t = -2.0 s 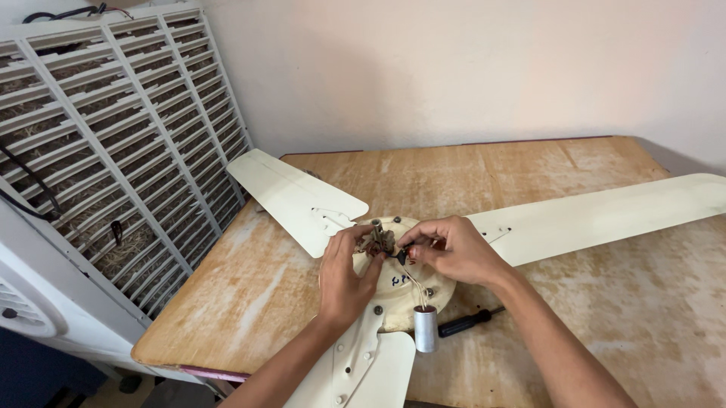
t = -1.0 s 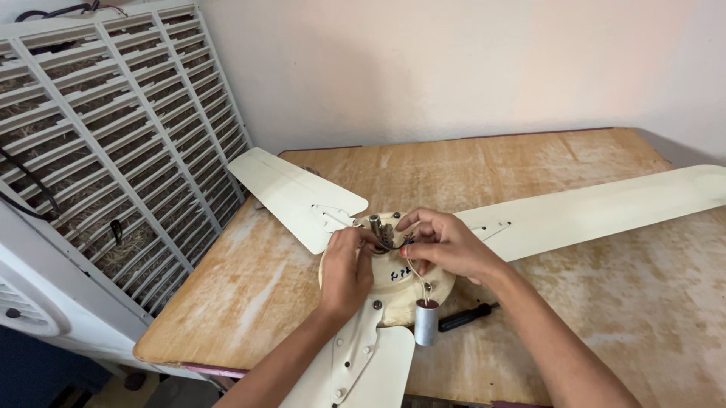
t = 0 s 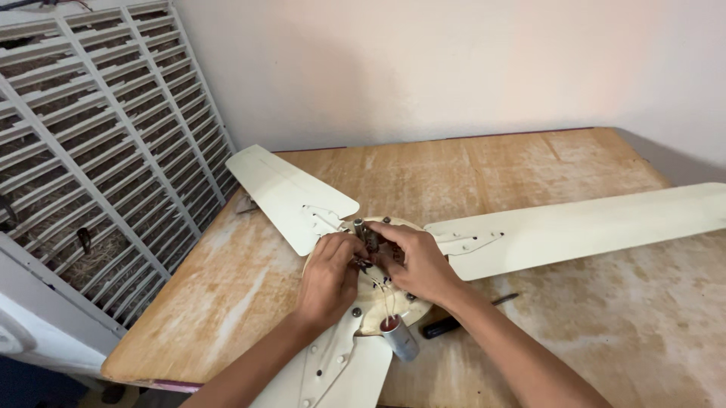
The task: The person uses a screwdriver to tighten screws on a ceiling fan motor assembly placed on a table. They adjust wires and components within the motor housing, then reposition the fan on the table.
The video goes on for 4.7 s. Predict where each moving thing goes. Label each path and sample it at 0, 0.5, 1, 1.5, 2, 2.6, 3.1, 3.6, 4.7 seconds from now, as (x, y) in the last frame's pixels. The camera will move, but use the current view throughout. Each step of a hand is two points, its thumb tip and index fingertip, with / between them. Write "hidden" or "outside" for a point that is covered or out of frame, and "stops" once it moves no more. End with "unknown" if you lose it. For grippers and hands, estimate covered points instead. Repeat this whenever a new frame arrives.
silver cylindrical capacitor: (399, 338) (393, 343) (393, 354) (394, 354) (412, 336) (437, 310) (439, 298) (448, 301) (433, 225)
left hand: (346, 270)/(359, 253) (348, 268)/(356, 252) (352, 262)/(351, 237) (346, 263)/(350, 236) (353, 286)/(359, 254) (354, 263)/(351, 230) (358, 257)/(350, 235) (357, 255)/(350, 232) (355, 257)/(352, 229)
right hand: (380, 257)/(368, 223) (375, 254)/(372, 227) (391, 255)/(371, 225) (386, 244)/(374, 223) (370, 265)/(373, 232) (385, 246)/(370, 228) (387, 242)/(393, 212) (432, 296)/(410, 247) (456, 328)/(452, 320)

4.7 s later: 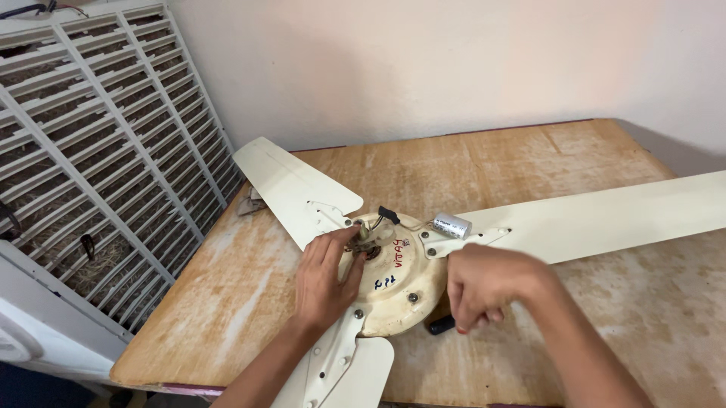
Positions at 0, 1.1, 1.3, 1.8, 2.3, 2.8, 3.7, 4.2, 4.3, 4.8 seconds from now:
black-handled screwdriver: (447, 323) (443, 240) (445, 232) (428, 226) (431, 242) (421, 247) (422, 246) (423, 252) stops
left hand: (360, 256)/(356, 228) (362, 257)/(349, 225) (364, 254)/(352, 234) (365, 253)/(356, 238) stops
right hand: (464, 325)/(460, 317) (460, 239)/(463, 231) (468, 228)/(466, 218) (454, 214)/(445, 215) (444, 232)/(442, 225) (440, 260)/(424, 243) (433, 255)/(421, 238) (432, 266)/(420, 246) stops

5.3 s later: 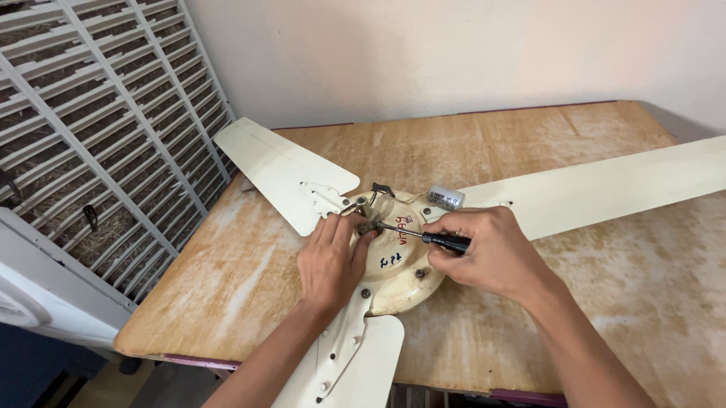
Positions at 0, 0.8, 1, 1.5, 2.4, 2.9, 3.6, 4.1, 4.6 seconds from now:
right hand: (435, 253)/(427, 228) (437, 253)/(430, 227) (436, 252)/(429, 228) (435, 253)/(426, 227) (427, 253)/(420, 246) (430, 247)/(424, 226) stops

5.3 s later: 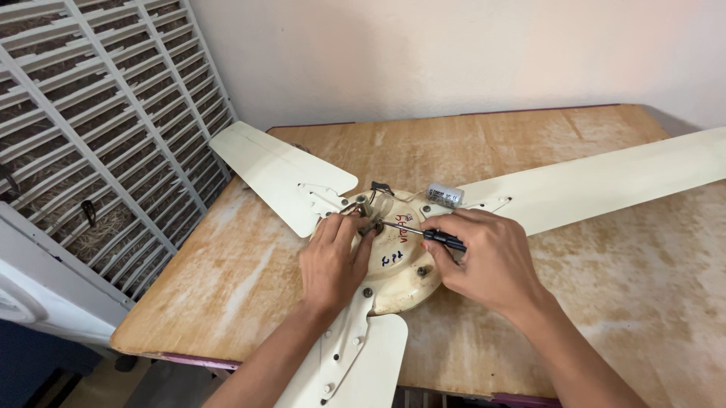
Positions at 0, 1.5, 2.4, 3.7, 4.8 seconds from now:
black-handled screwdriver: (432, 235) (433, 238) (421, 252) (432, 245) (430, 243)
right hand: (427, 244)/(426, 229) (426, 248)/(425, 230) (406, 254)/(422, 244) (431, 256)/(430, 237) (422, 247)/(428, 238)

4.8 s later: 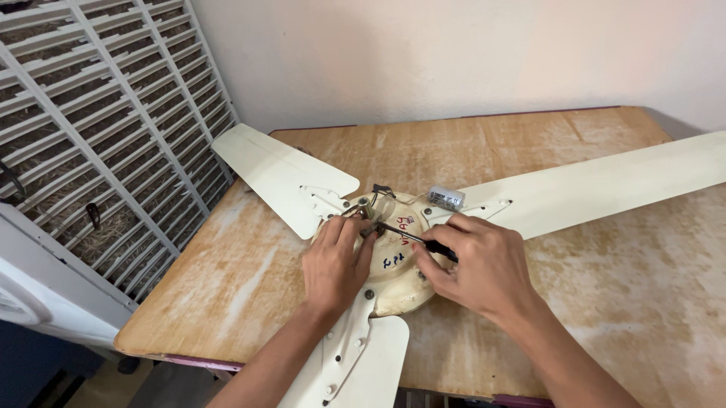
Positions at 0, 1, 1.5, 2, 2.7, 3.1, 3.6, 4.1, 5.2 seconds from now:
right hand: (424, 249)/(429, 240) (419, 247)/(425, 247) (419, 250)/(432, 250) (422, 250)/(432, 252) (420, 249)/(432, 251) (426, 252)/(427, 250) (429, 249)/(428, 231) (434, 246)/(436, 244) (435, 239)/(435, 220)

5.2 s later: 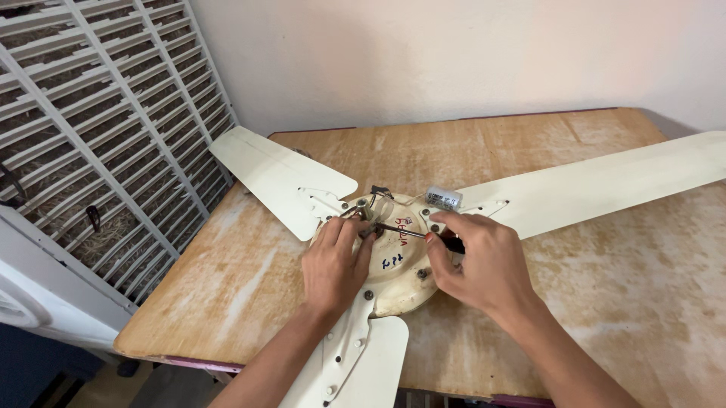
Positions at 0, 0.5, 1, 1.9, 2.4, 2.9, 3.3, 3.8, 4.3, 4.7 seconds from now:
right hand: (434, 241)/(434, 222) (435, 243)/(428, 229) (435, 252)/(428, 230) (434, 254)/(423, 236) (429, 249)/(426, 231) (431, 249)/(426, 233) (431, 250)/(424, 234) (428, 250)/(423, 229) (433, 250)/(425, 231) (432, 251)/(432, 230)

